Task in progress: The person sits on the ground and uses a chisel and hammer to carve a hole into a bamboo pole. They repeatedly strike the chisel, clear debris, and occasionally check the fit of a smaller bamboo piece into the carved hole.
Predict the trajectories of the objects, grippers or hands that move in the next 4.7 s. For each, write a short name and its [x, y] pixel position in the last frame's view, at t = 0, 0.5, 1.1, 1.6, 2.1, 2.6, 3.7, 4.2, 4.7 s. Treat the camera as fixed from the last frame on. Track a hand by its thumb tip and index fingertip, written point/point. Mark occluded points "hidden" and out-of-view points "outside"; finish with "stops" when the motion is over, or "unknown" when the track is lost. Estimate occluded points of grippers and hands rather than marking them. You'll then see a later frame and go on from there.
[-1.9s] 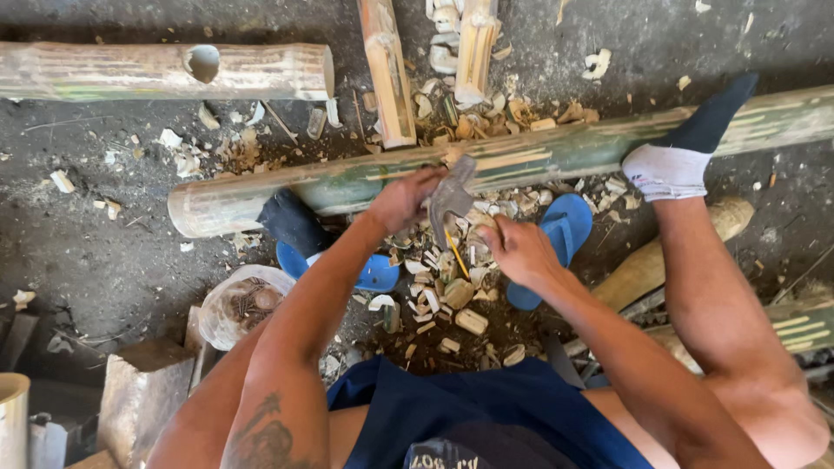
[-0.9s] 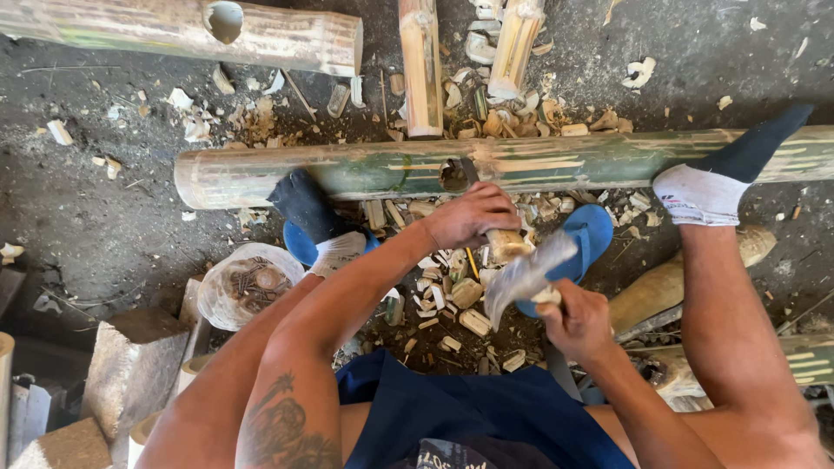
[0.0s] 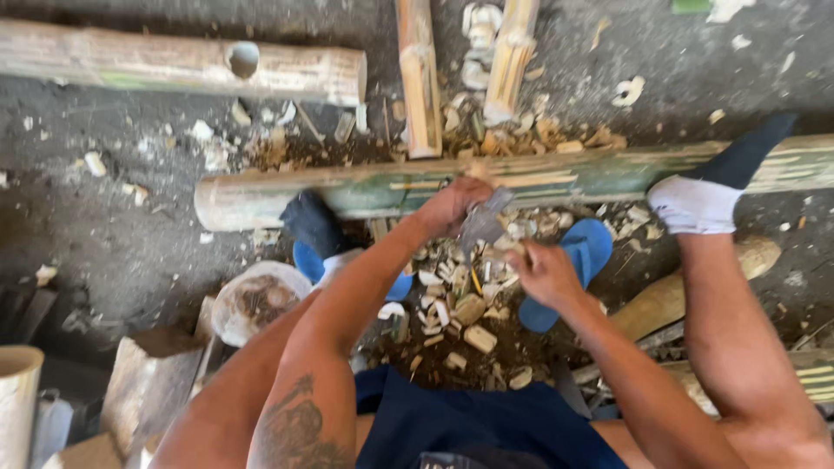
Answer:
claw hammer with wooden handle: [502, 238] [573, 270] [559, 273] [541, 284] [536, 293] [521, 283] [522, 269] [540, 369] [536, 288]
chisel with wooden handle: [472, 206] [482, 189] [487, 153] [473, 230] [477, 228] [474, 226] [467, 221] [466, 230] [476, 226]
left hand: [488, 215]/[499, 198] [492, 212]/[493, 183] [509, 181]/[503, 134] [484, 243]/[510, 240] [481, 251]/[510, 236] [486, 248]/[504, 229] [488, 238]/[496, 221] [477, 244]/[476, 224] [480, 251]/[518, 235]
right hand: [511, 256]/[520, 254] [564, 288]/[572, 294] [556, 287]/[562, 292] [538, 298]/[558, 304] [532, 308]/[545, 304] [517, 294]/[531, 290] [522, 281]/[539, 282] [513, 322]/[520, 317] [528, 298]/[541, 294]

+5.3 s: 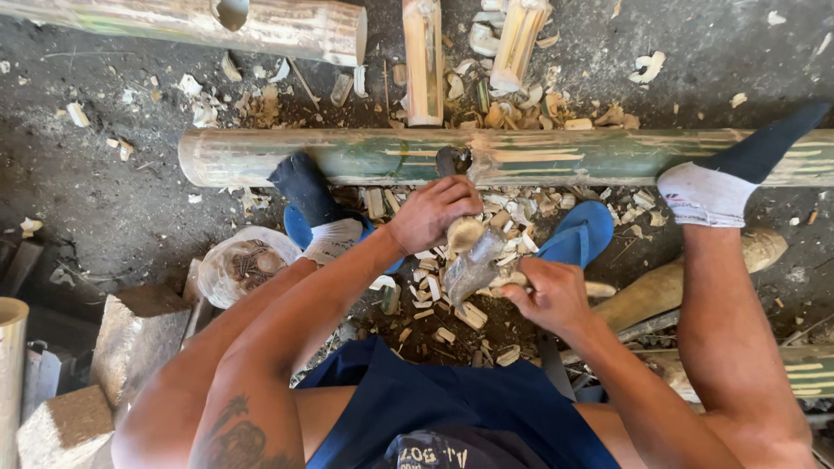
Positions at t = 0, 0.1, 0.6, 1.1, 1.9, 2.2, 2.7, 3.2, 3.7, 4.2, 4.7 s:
claw hammer with wooden handle: [506, 276] [500, 256] [481, 291] [480, 266] [475, 286] [463, 305] [513, 263] [533, 268] [523, 267] [517, 270] [496, 226]
chisel with wooden handle: [457, 207] [455, 199] [442, 193] [449, 189] [441, 195] [443, 190] [479, 187] [490, 195] [482, 187] [472, 194] [469, 174]
left hand: [467, 232]/[480, 206] [465, 231]/[481, 203] [443, 217]/[455, 182] [450, 221]/[469, 206] [437, 223]/[458, 193] [435, 218]/[453, 188] [495, 220]/[491, 181] [485, 221]/[522, 214] [480, 218]/[521, 209] [466, 218]/[498, 205] [472, 204]/[488, 198]
right hand: [498, 286]/[526, 284] [494, 273]/[526, 275] [474, 292]/[494, 273] [474, 277]/[498, 270] [465, 294]/[495, 271] [461, 305]/[488, 286] [507, 275]/[525, 272] [528, 279]/[542, 283] [516, 276]/[533, 281] [505, 274]/[531, 266] [491, 232]/[511, 230]

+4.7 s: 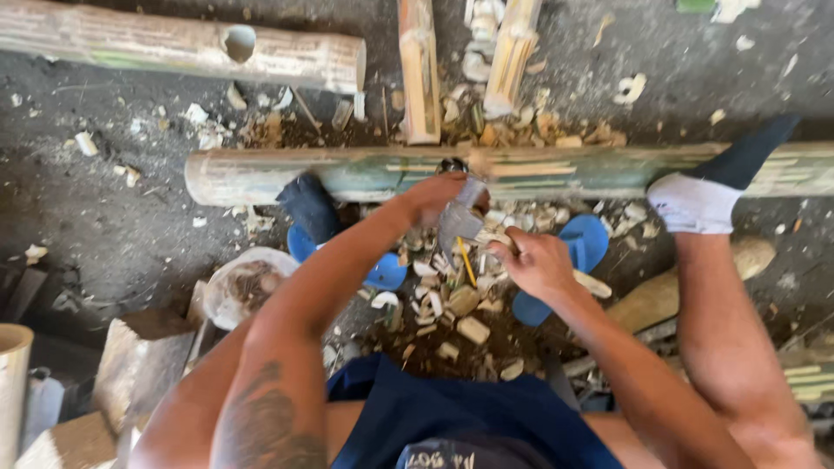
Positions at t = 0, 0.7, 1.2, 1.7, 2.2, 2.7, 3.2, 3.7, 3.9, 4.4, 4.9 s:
claw hammer with wooden handle: [491, 237] [494, 274] [493, 261] [485, 308] [493, 269] [490, 292] [473, 314] [500, 209] [556, 210] [560, 211] [475, 214]
chisel with wooden handle: [464, 189] [450, 202] [448, 201] [449, 205] [453, 201] [458, 204] [456, 206] [452, 189] [450, 206] [405, 148] [422, 170]
left hand: [467, 217]/[482, 212] [446, 208]/[471, 205] [445, 209]/[469, 206] [433, 210]/[464, 201] [435, 221]/[468, 208] [441, 215]/[477, 213] [439, 215]/[475, 211] [438, 201]/[469, 190] [434, 222]/[464, 210] [435, 141]/[411, 126] [457, 161]/[440, 150]
right hand: [487, 242]/[506, 241] [490, 284]/[520, 285] [484, 277]/[524, 279] [477, 316]/[505, 289] [490, 279]/[518, 284] [488, 306]/[517, 301] [470, 317]/[498, 298] [509, 233]/[506, 245] [556, 224]/[551, 240] [559, 226]/[566, 244] [472, 216]/[504, 217]

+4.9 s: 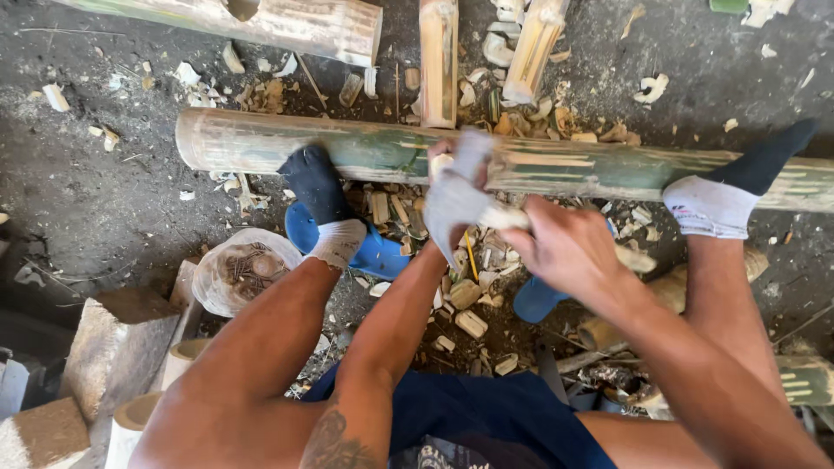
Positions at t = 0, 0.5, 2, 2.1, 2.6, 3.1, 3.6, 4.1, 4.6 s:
claw hammer with wooden handle: [502, 218] [496, 184] [560, 233] [535, 206] [583, 202] [568, 187] [520, 163] [574, 204] [602, 210]
chisel with wooden handle: [443, 165] [487, 164] [500, 186] [485, 185] [468, 129] [501, 147] [473, 138] [481, 173] [491, 161]
left hand: [480, 159]/[465, 146] [500, 167]/[489, 145] [509, 211]/[520, 181] [504, 202]/[513, 174] [495, 141]/[481, 98] [515, 169]/[524, 127] [498, 167]/[498, 136] [503, 192]/[500, 159] [509, 178]/[514, 149]
right hand: [500, 220]/[532, 222] [501, 197]/[531, 189] [543, 235]/[548, 221] [541, 222]/[554, 219] [578, 223]/[576, 232] [549, 188]/[552, 194] [526, 184]/[539, 192] [570, 220]/[572, 227] [576, 214]/[572, 202]

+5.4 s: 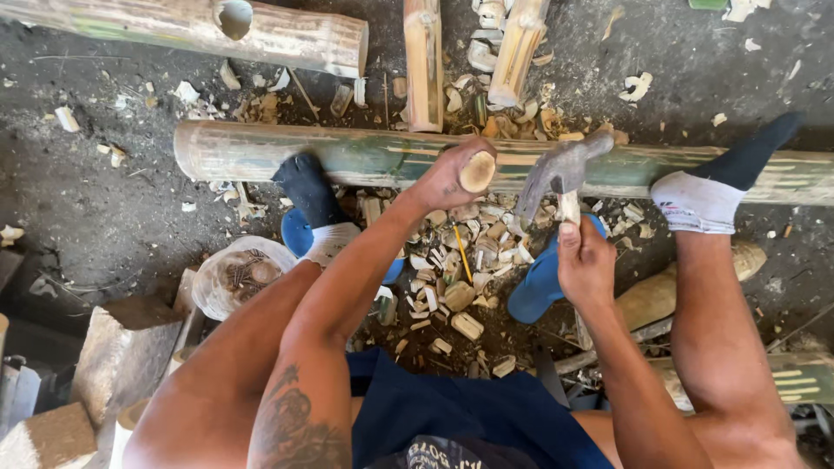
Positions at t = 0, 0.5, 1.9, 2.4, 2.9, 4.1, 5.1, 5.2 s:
claw hammer with wooden handle: [568, 202] [561, 193] hidden [540, 251] [550, 270] [724, 214] [789, 229] outside
chisel with wooden handle: [472, 171] [436, 112] [431, 267] stops
smaller bamboo piece with orange streak: [422, 61] [422, 61] outside [403, 33] [483, 154] [521, 145] [539, 148] [541, 146]
left hand: [484, 199]/[492, 167] [470, 110]/[466, 98] [411, 127]/[410, 119] [415, 105]/[393, 88] [512, 134]/[435, 56] [528, 176]/[490, 53] [567, 169]/[517, 43] [566, 172]/[517, 49]
right hand: [567, 229]/[569, 238] [554, 218]/[547, 215] [417, 100]/[442, 90] [432, 174]/[458, 137] [535, 281]/[547, 254] [736, 257]/[781, 236] [727, 239]/[751, 215] [804, 238]/outside

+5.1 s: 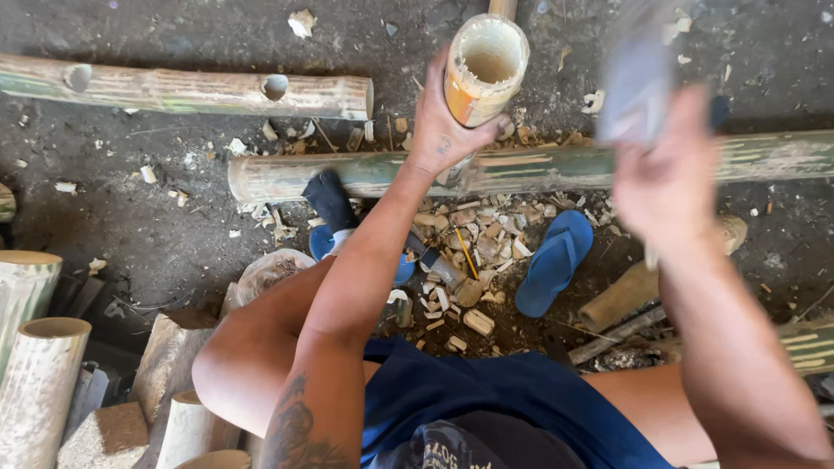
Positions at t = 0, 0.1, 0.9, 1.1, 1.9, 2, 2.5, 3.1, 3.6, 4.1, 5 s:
claw hammer with wooden handle: [645, 117] [755, 70] [536, 101] [534, 195] [520, 266] [520, 266] [520, 266] [520, 266] [520, 266] [509, 248] [504, 90]
chisel with wooden handle: [437, 262] [437, 262] [437, 262] [437, 262] [437, 262] [437, 262] [437, 262] [437, 262] [456, 251] [426, 118] [442, 145]
smaller bamboo piece with orange streak: [476, 94] [478, 94] [469, 91] [476, 120] [479, 126] [524, 134] [433, 135] [466, 98] [432, 105] stops
left hand: [506, 117]/[454, 36] [506, 119]/[455, 39] [510, 124]/[461, 41] [501, 134]/[455, 60] [500, 164]/[451, 58] [544, 152]/[511, 65] [493, 143]/[463, 61] [453, 128]/[450, 118] [448, 261]/[467, 247] [434, 102]/[415, 95] [464, 142]/[452, 127]
right hand: [617, 140]/[626, 119] [658, 122]/[659, 78] [558, 143]/[571, 124] [524, 191]/[529, 178] [537, 88]/[501, 85] [576, 99]/[536, 90] [484, 91]/[463, 96] [461, 130]/[479, 122] [499, 196]/[510, 211] [508, 253]/[512, 251] [512, 111]/[515, 99]

